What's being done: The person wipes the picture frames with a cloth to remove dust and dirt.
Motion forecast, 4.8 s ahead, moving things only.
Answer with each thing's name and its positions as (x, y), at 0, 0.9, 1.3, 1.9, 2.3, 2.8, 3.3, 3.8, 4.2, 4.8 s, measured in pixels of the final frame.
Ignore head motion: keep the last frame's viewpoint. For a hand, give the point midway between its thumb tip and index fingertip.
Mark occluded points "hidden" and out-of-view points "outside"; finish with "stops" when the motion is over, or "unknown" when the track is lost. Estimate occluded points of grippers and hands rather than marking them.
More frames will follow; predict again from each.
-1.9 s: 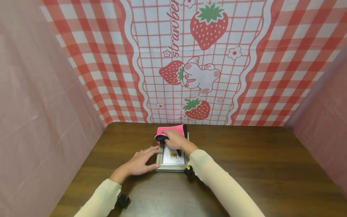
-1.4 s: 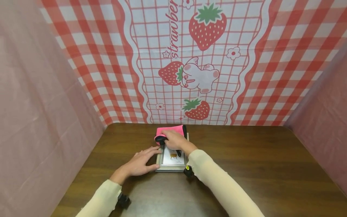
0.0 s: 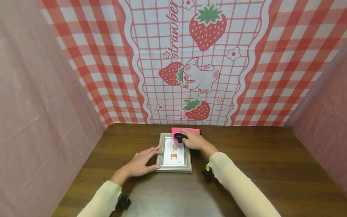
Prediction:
pink cloth with black trim: (185, 135) (182, 128) (182, 128) (184, 133) (184, 133) (184, 133) (182, 133) (176, 133) (172, 133) (172, 133)
right hand: (183, 134) (184, 128) (184, 127) (182, 133) (182, 133) (182, 133) (178, 132) (171, 133) (166, 134) (166, 135)

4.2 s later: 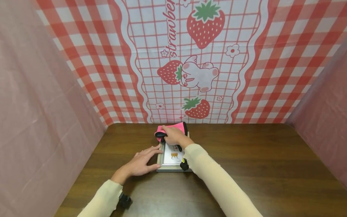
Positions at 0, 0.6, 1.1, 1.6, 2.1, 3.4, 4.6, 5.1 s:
pink cloth with black trim: (172, 132) (172, 132) (178, 132) (184, 132) (187, 132) (178, 132) (169, 133) (173, 133)
right hand: (166, 133) (167, 134) (173, 133) (180, 131) (183, 130) (172, 132) (164, 134) (167, 133)

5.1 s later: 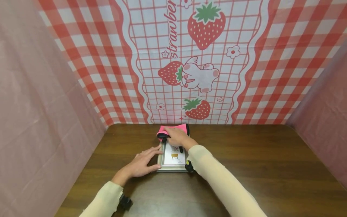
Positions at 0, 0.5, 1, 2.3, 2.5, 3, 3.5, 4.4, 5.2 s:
pink cloth with black trim: (173, 133) (181, 132) (182, 132) (184, 133) (183, 139) (181, 148) (179, 157) (179, 173) (177, 188)
right hand: (168, 133) (177, 131) (178, 131) (184, 133) (183, 138) (183, 147) (181, 155) (174, 178) (172, 197)

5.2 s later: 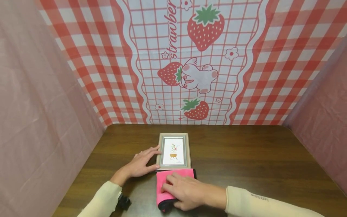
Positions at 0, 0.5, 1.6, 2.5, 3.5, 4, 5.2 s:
left hand: (165, 159) (165, 158) (163, 156) (161, 162) (181, 183) (188, 196) (186, 197)
right hand: (171, 197) (171, 198) (171, 199) (194, 181) (195, 157) (192, 150) (189, 146)

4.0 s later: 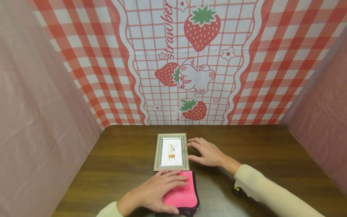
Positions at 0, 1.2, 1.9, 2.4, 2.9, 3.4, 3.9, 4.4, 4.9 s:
pink cloth with black trim: (176, 192) (177, 190) (177, 189) (177, 189) (178, 185) (178, 177) (174, 176) stops
left hand: (187, 196) (185, 198) (183, 194) (184, 194) (185, 189) (185, 181) (183, 182) stops

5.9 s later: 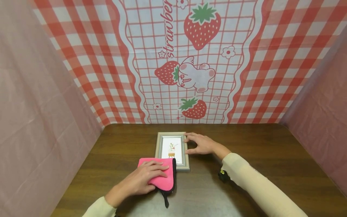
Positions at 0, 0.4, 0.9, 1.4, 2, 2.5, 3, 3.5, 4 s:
pink cloth with black trim: (157, 174) (157, 174) (159, 174) (170, 173) (176, 173) (173, 173) (161, 173) (156, 174) (161, 173)
left hand: (165, 180) (165, 180) (166, 180) (178, 181) (184, 181) (181, 180) (169, 179) (163, 179) (170, 179)

